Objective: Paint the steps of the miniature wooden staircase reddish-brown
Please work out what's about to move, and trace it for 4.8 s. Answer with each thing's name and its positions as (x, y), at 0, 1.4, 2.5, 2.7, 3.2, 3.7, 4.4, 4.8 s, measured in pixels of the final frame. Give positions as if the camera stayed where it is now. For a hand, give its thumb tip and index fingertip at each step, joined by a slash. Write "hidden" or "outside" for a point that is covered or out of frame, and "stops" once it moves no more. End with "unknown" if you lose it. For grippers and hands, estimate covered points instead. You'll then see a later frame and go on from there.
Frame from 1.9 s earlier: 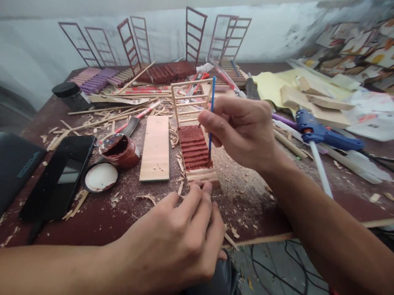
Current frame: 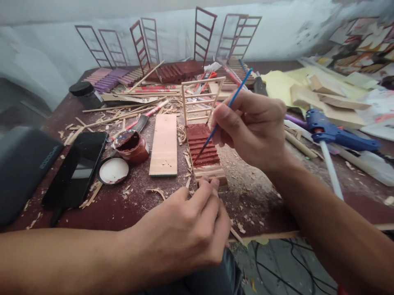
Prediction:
left hand: (218, 225)/(220, 201) (216, 226)/(222, 201) (224, 236)/(224, 202) (220, 232)/(224, 202) (220, 233)/(223, 202) (218, 230)/(224, 201) stops
right hand: (214, 112)/(218, 131) (206, 120)/(221, 138) (210, 118)/(237, 137) (209, 118)/(231, 138) (216, 110)/(233, 134) (209, 118)/(229, 138) (215, 119)/(220, 135) (206, 128)/(215, 140)

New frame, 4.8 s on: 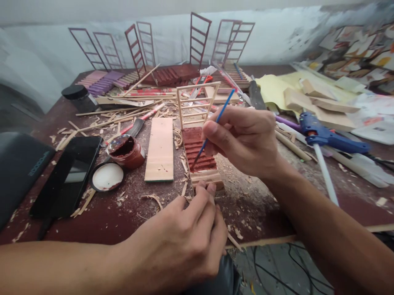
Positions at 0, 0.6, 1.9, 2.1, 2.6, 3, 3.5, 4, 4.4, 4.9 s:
thin blue paintbrush: (213, 128) (213, 123) (212, 127) (218, 124) (215, 129) (220, 122) (216, 124) (219, 121) (216, 125) (220, 122)
right hand: (200, 134)/(210, 146) (204, 121)/(209, 138) (203, 120)/(212, 143) (204, 121)/(218, 144) (202, 122)/(219, 147) (207, 117)/(223, 143) (199, 127)/(220, 144) (204, 122)/(219, 143) (198, 127)/(222, 144) (201, 125)/(227, 143)

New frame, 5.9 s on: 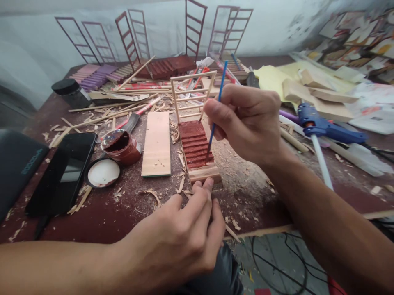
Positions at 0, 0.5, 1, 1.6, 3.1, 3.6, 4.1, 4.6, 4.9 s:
thin blue paintbrush: (216, 112) (219, 110) (218, 111) (219, 114) (209, 117) (202, 121) (225, 115) (210, 120) (212, 120)
left hand: (210, 229)/(218, 201) (210, 227)/(217, 200) (210, 228)/(218, 201) (221, 236)/(219, 200) (215, 233)/(218, 205) (212, 231)/(217, 206) (213, 232)/(218, 206) (220, 239)/(219, 207) (217, 238)/(219, 208)
right hand: (202, 107)/(224, 131) (208, 101)/(229, 127) (205, 102)/(224, 128) (208, 98)/(230, 127) (199, 111)/(212, 118) (194, 115)/(204, 123) (214, 95)/(234, 114) (199, 116)/(215, 129) (205, 108)/(223, 123)

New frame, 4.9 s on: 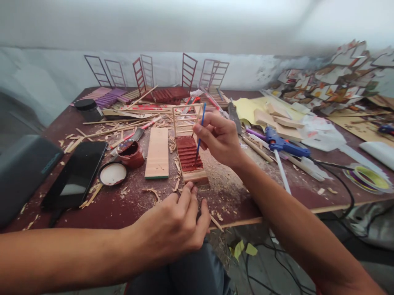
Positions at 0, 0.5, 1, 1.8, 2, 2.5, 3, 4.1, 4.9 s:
thin blue paintbrush: (200, 134) (202, 132) (198, 134) (194, 138) (194, 139) (199, 133) (200, 136) (199, 131) (191, 141)
right hand: (195, 127)/(207, 136) (195, 125)/(210, 135) (191, 130)/(206, 138) (186, 136)/(199, 143) (185, 137)/(197, 144) (196, 125)/(203, 136) (192, 130)/(207, 141) (193, 125)/(208, 137) (181, 141)/(195, 148)

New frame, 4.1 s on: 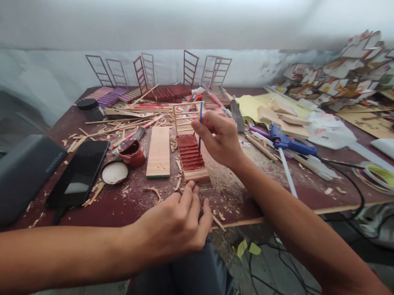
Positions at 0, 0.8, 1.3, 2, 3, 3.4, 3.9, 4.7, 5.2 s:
thin blue paintbrush: (200, 129) (192, 139) (201, 130) (198, 135) (197, 128) (196, 128) (192, 134) (192, 136) (197, 134)
right hand: (194, 123)/(209, 136) (182, 140)/(196, 147) (196, 125)/(205, 139) (189, 133)/(208, 143) (192, 124)/(201, 136) (191, 126)/(198, 137) (185, 132)/(197, 144) (185, 135)/(198, 146) (190, 130)/(205, 143)

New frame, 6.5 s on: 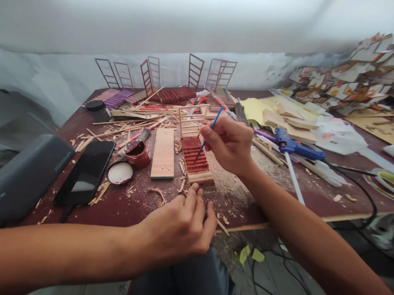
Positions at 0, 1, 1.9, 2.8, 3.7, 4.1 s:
thin blue paintbrush: (208, 135) (208, 135) (217, 130) (206, 140) (208, 136) (204, 138)
right hand: (200, 131)/(214, 145) (200, 131)/(217, 143) (209, 119)/(221, 136) (196, 136)/(217, 147) (201, 129)/(221, 141) (196, 134)/(213, 145)

